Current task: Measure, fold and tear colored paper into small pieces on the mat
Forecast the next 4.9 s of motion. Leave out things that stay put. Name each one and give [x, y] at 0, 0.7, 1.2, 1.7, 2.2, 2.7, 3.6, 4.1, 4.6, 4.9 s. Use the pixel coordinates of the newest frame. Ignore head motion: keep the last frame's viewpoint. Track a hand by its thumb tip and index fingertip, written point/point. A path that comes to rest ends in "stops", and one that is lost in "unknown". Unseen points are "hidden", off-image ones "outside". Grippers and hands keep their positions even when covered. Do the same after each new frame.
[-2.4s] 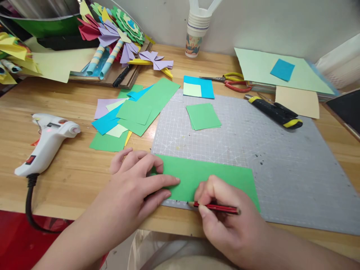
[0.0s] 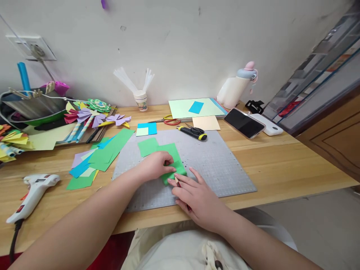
red pencil: [178, 184] [188, 178] [209, 180] [197, 192] [187, 188] [188, 192] stops
left hand: [176, 169]/[171, 167] [173, 159]/[169, 162] [188, 194]/[188, 190] [175, 166]/[177, 168] [173, 160]/[175, 162] [174, 163]/[176, 164] stops
right hand: [179, 198]/[173, 199] [182, 190]/[177, 187] [198, 182]/[200, 178] [194, 196]/[185, 189] [189, 194]/[179, 191] [192, 199]/[182, 199] stops

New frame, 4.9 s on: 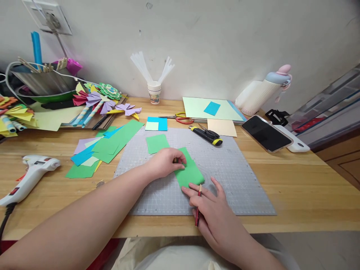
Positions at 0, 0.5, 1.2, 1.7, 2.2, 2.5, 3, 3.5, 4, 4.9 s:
red pencil: [198, 205] [198, 205] [198, 206] [198, 209] [204, 208] [205, 206] [218, 202] [218, 199] stops
left hand: [184, 167]/[184, 165] [183, 167]/[183, 165] [183, 175]/[181, 168] [183, 175]/[181, 167] [184, 174]/[181, 166] [183, 174]/[181, 166] [183, 173]/[181, 167] [197, 184]/[197, 176] [193, 190]/[201, 186] [169, 204]/[177, 208]
right hand: [202, 213]/[193, 213] [202, 212]/[192, 212] [203, 213]/[193, 213] [203, 221]/[192, 216] [206, 215]/[191, 192] [209, 213]/[192, 190] [221, 204]/[207, 185] [219, 205]/[206, 187] [219, 204]/[206, 185] [214, 202]/[206, 196]

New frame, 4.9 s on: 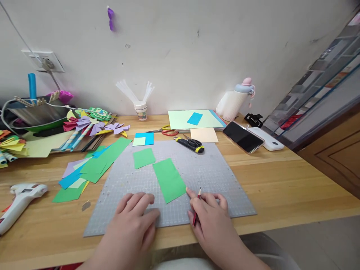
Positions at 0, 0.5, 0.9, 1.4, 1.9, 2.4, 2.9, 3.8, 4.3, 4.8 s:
green paper strip: [169, 180] [164, 198] [163, 195] [163, 192] [171, 190] [170, 187] [170, 189] stops
red pencil: [196, 208] [197, 225] [193, 220] [195, 220] [195, 215] [172, 222] [176, 230] [193, 238] [183, 235] [187, 230]
left hand: [150, 218]/[159, 221] [149, 220]/[160, 214] [158, 226]/[165, 205] [160, 217]/[165, 218] [149, 211]/[159, 207] [148, 216]/[158, 211] [147, 214]/[157, 212] [158, 227]/[171, 220] [143, 216]/[156, 213] [136, 211]/[150, 210]
right hand: [196, 211]/[187, 205] [189, 221]/[189, 224] [188, 221]/[181, 220] [189, 222]/[187, 225] [191, 218]/[187, 223] [177, 226]/[165, 226] [180, 233]/[168, 232] [193, 243]/[187, 246] [182, 238]/[175, 240] [193, 243]/[182, 246]

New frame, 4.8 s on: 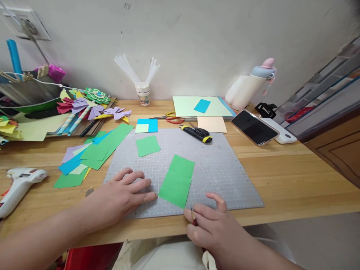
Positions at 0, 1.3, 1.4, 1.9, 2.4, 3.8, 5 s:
green paper strip: [177, 181] [160, 171] [162, 173] [177, 180] [179, 180] [183, 176] [183, 176]
red pencil: [194, 219] [204, 193] [209, 186] [202, 180] [198, 171] [208, 188] [200, 221]
left hand: [141, 199]/[156, 199] [160, 172]/[159, 167] [163, 173]/[160, 166] [164, 197]/[150, 168] [151, 200]/[169, 189] [172, 193]/[166, 197] [176, 209]/[184, 204]
right hand: [201, 232]/[189, 234] [185, 198]/[196, 192] [191, 189]/[204, 187] [196, 186]/[197, 186] [194, 177]/[189, 175] [197, 192]/[202, 192] [195, 220]/[184, 205]

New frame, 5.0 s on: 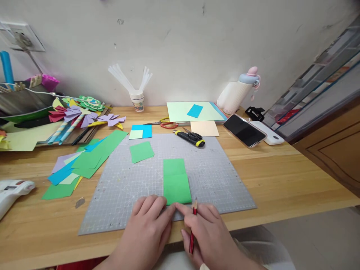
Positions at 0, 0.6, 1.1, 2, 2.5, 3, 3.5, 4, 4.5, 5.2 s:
red pencil: [193, 227] [207, 226] [202, 224] [203, 221] [198, 218] [197, 218] [209, 217] [208, 215] [209, 219] [219, 208]
left hand: [170, 216]/[177, 210] [170, 215]/[179, 209] [178, 212]/[183, 211] [159, 212]/[156, 221] [163, 220]/[176, 213] [165, 218]/[177, 214] [171, 215]/[178, 214] [156, 221]/[168, 215] [171, 195]/[169, 177] [176, 197]/[173, 186]
right hand: [188, 226]/[177, 211] [202, 223]/[191, 209] [200, 226]/[194, 228] [201, 223]/[196, 226] [198, 219]/[193, 224] [196, 222]/[194, 225] [217, 223]/[208, 226] [210, 222]/[203, 225] [208, 221]/[197, 223] [213, 210]/[209, 214]

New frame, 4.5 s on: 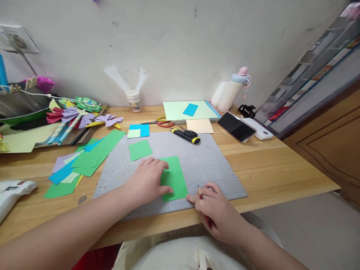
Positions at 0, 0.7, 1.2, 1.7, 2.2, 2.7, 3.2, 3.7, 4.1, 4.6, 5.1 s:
green paper strip: [173, 178] [175, 179] [182, 180] [178, 180] [182, 183] [187, 184] [196, 185] [196, 185] [193, 176] [191, 181] [173, 180]
red pencil: [204, 207] [213, 197] [195, 162] [207, 163] [208, 169] [215, 174] [222, 179] [222, 181] [230, 175] [228, 191] [233, 195]
small green paper square: hidden hidden hidden hidden hidden hidden [156, 183] [153, 169] [141, 152] stops
left hand: [169, 188]/[167, 172] [174, 190]/[171, 180] [161, 210]/[162, 212] [143, 193]/[157, 189] [157, 181]/[166, 169] [157, 181]/[166, 169] [153, 176]/[160, 166] [152, 162]/[145, 163] [152, 157]/[146, 143] [174, 183]/[175, 152] [157, 195]/[167, 193]
right hand: [203, 209]/[193, 212] [207, 200]/[204, 202] [186, 174]/[190, 166] [199, 166]/[203, 166] [203, 172]/[206, 171] [205, 174]/[211, 176] [213, 178]/[218, 180] [213, 178]/[218, 182] [217, 176]/[222, 178] [212, 192]/[216, 199] [216, 191]/[227, 194]

